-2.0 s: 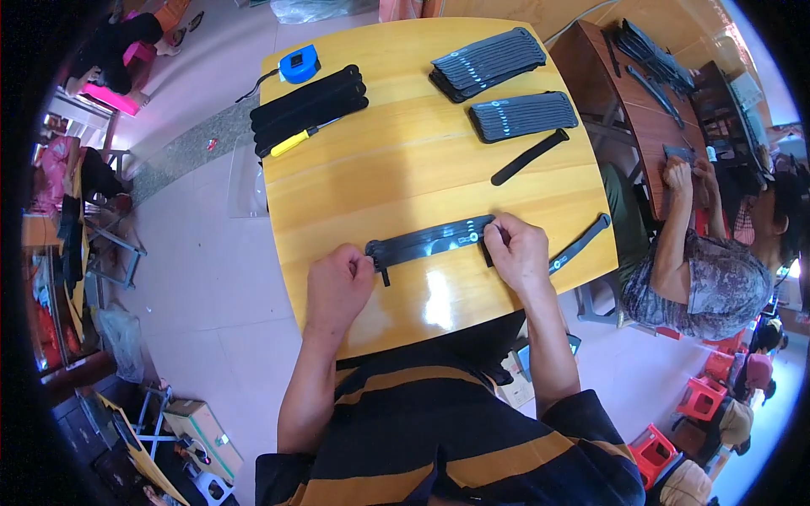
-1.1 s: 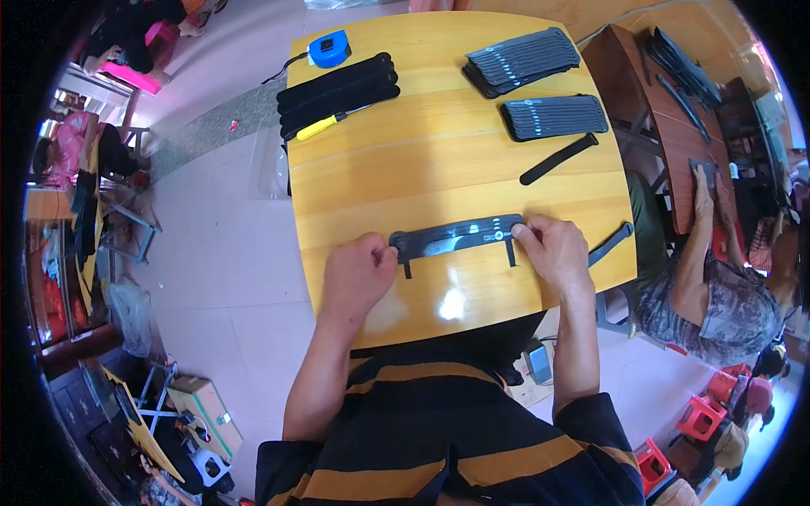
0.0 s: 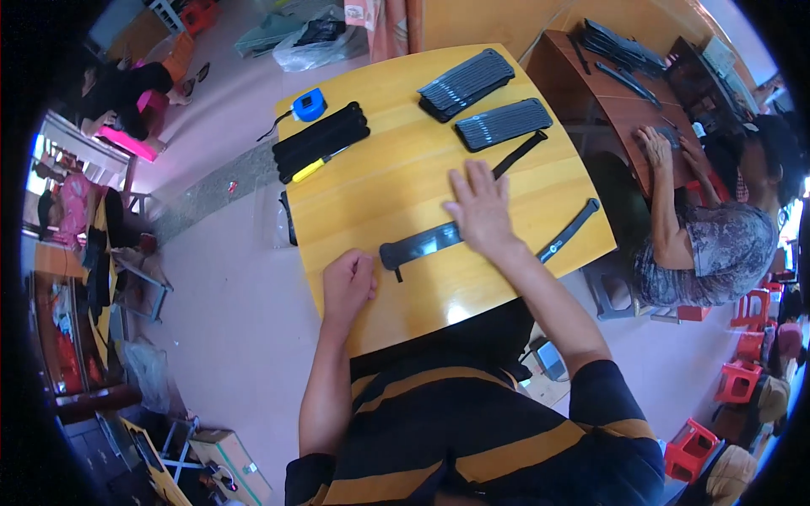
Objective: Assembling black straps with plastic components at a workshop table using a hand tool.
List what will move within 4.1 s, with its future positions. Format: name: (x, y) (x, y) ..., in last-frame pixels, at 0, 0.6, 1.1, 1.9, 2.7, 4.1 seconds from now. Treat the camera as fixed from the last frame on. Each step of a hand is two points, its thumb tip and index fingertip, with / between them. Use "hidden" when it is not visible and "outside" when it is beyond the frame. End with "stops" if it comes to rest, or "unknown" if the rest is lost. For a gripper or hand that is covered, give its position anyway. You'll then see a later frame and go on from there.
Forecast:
black strap with logo: (518, 154) (518, 154) (518, 154) (518, 154) (518, 154) (518, 175)
left hand: (370, 255)/(371, 273) (451, 215)/(445, 178) (424, 221)/(406, 184) (402, 231)/(387, 198) (411, 301)/(393, 250) (387, 280)/(371, 250)
right hand: (445, 206)/(453, 173) (459, 203)/(465, 173) (467, 201)/(474, 172) (468, 206)/(470, 177) (468, 278)/(486, 220) (501, 171)/(497, 163)

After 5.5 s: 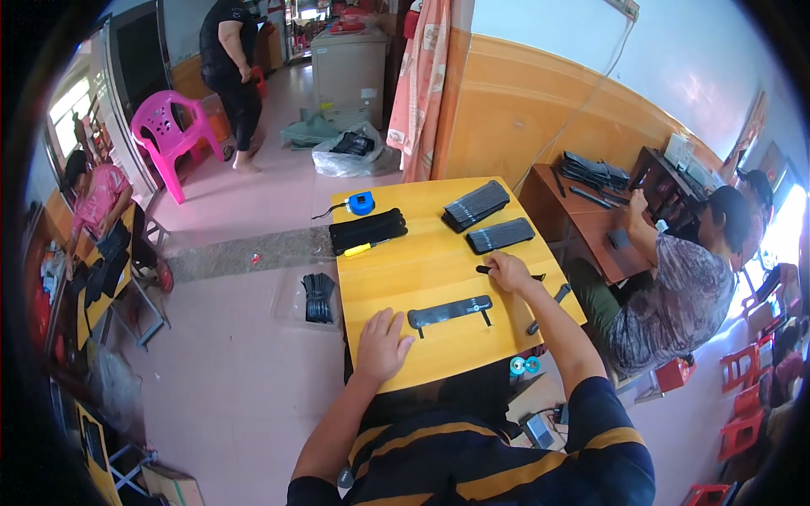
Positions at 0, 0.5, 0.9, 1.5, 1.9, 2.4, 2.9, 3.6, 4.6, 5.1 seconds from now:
black strap with logo: (511, 272) (445, 289) (421, 326) (440, 327) (451, 321) stops
left hand: (410, 340)/(400, 316) (430, 319)/(413, 287) (429, 344)/(425, 352) (401, 353)/(406, 360) (402, 341)/(404, 348) (402, 343)/(402, 350) (410, 338)/(407, 345) stops
right hand: (488, 273)/(491, 269) (469, 257)/(458, 260) (445, 291)/(431, 297) (483, 315)/(482, 320) (495, 315)/(491, 318) (497, 311)/(493, 314) (501, 305)/(501, 314) (495, 309)/(497, 314) stops

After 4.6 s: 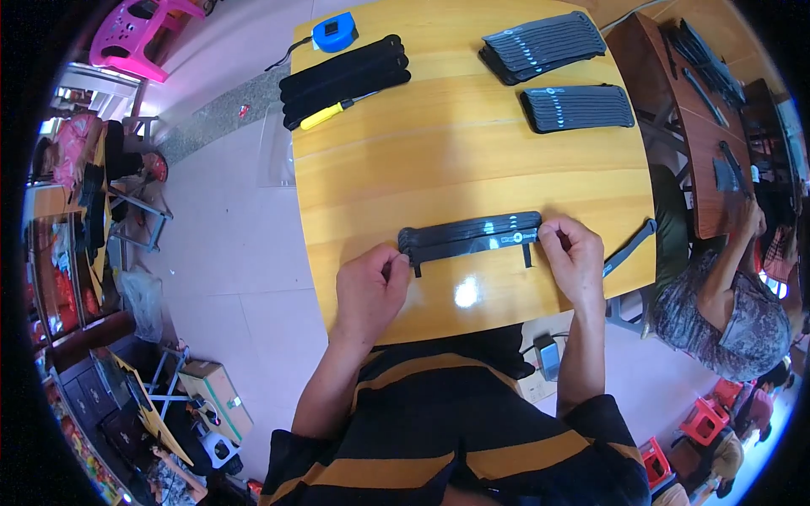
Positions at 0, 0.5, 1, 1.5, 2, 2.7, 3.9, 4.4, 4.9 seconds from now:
left hand: (403, 259)/(397, 269) (402, 258)/(396, 267) (401, 258)/(396, 267) (401, 258)/(396, 267) (400, 257)/(394, 268) (399, 256)/(393, 267) (413, 219)/(414, 211) (435, 194)/(432, 166) (456, 203)/(448, 171)
right hand: (545, 229)/(545, 233) (543, 230)/(545, 234) (543, 230)/(544, 234) (543, 230)/(545, 235) (540, 231)/(544, 236) (540, 233)/(545, 237) (488, 191)/(498, 155) (487, 180)/(505, 145) (525, 176)/(539, 141)

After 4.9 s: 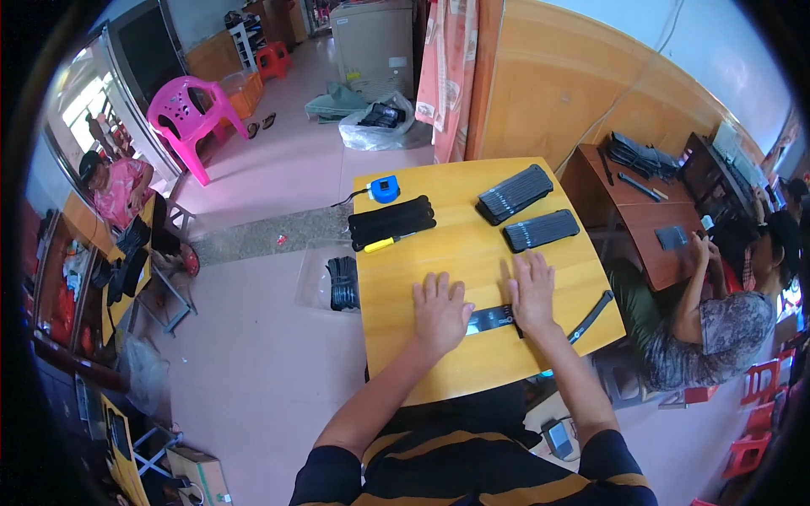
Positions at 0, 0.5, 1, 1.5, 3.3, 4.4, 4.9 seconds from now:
left hand: (467, 306)/(460, 285) (489, 295)/(485, 273) (460, 303)/(449, 277) (459, 298)/(445, 275) (458, 300)/(446, 275) (453, 300)/(440, 277) (451, 305)/(440, 280)
right hand: (511, 283)/(517, 257) (493, 282)/(493, 260) (500, 275)/(496, 262) (500, 274)/(496, 268) unknown

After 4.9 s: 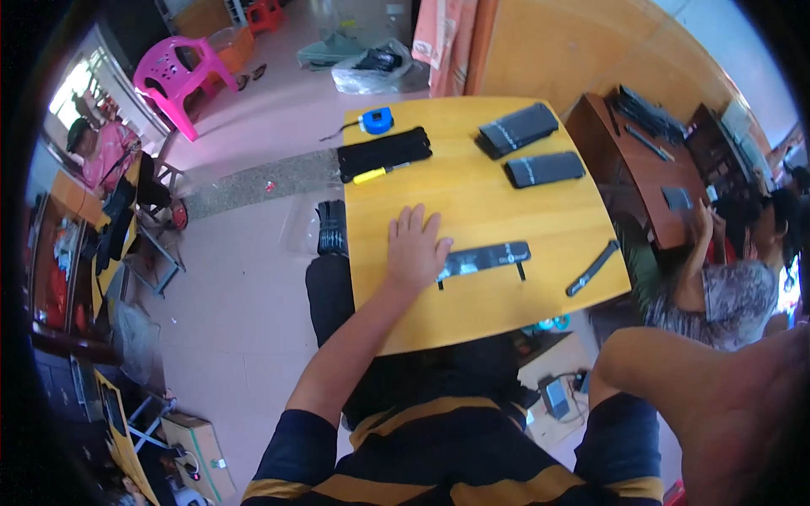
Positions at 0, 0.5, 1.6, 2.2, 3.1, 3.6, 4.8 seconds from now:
black strap with logo: (594, 268) (594, 268) (603, 286) (581, 282) (498, 291) (494, 312) (489, 306)
yellow-handled hand tool: (377, 172) (377, 172) (388, 172) (379, 179) hidden hidden (427, 315)
left hand: (447, 246)/(436, 219) (430, 226)/(421, 202) (387, 182)/(382, 171) (380, 189)/(376, 179) (452, 300)/(453, 291) (445, 312)/(446, 300) (435, 321)/(431, 318)
right hand: (758, 405)/(761, 403) (693, 286)/(697, 261) (611, 253)/(616, 245) (598, 253)/(605, 238) (542, 290)/(551, 279) (477, 312)/(478, 302) (472, 309)/(471, 301)

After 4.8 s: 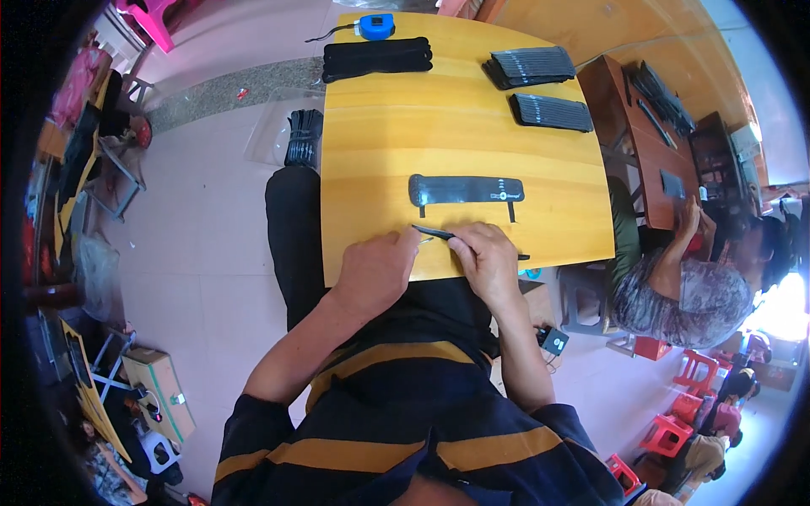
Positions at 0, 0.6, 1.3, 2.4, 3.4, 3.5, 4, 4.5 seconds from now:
yellow-handled hand tool: (408, 244) hidden hidden hidden (374, 234) (375, 234) hidden hidden
left hand: (412, 252)/(407, 248) (415, 245)/(406, 243) (418, 236)/(412, 234) (388, 232)/(399, 225) (376, 233)/(391, 214) (379, 231)/(392, 210) (378, 236)/(390, 229) (377, 232)/(399, 224)
right hand: (453, 243)/(454, 234) (443, 244)/(444, 234) (439, 244)/(439, 235) (440, 243)/(440, 235) (425, 237)/(427, 230) stops

